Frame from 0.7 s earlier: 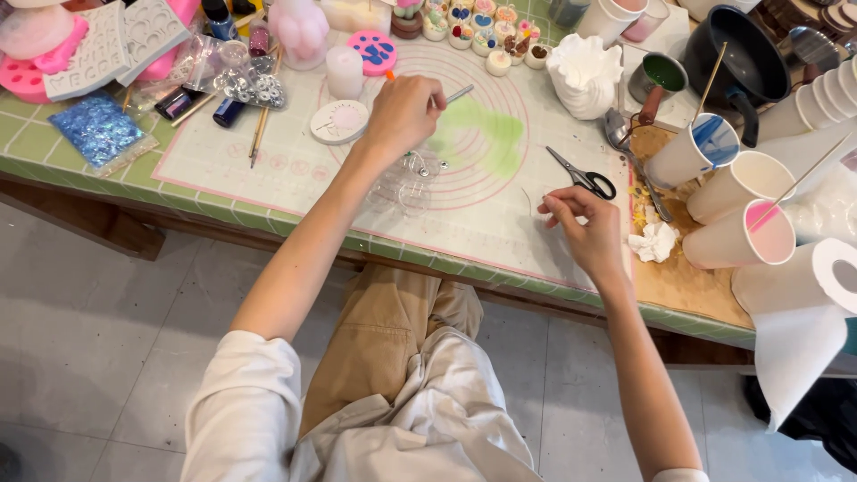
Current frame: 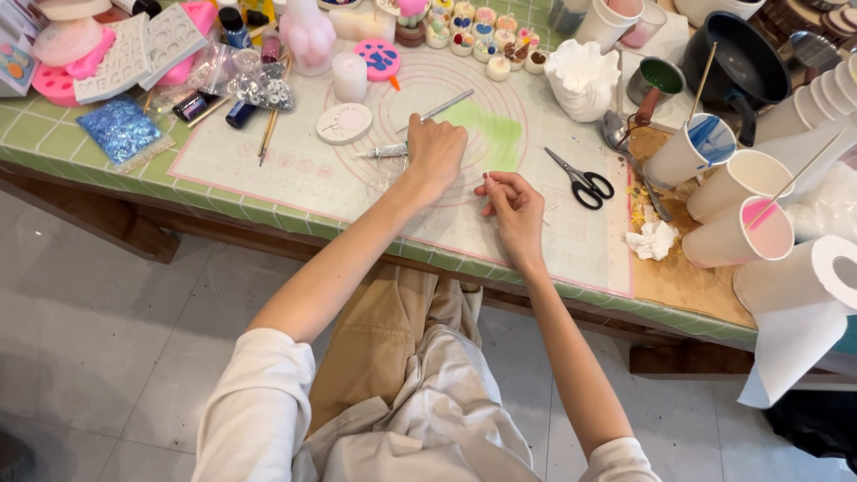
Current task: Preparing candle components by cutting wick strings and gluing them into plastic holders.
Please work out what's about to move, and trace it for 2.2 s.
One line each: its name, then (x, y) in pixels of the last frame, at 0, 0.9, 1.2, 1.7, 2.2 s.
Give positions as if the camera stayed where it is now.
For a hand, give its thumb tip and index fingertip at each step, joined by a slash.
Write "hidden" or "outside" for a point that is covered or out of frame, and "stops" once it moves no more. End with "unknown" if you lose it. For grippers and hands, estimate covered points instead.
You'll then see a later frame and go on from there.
left hand: (446, 149)/(451, 156) (487, 166)/(485, 171) (488, 172)/(485, 176) (490, 177)/(498, 173) (494, 183)/(498, 181)

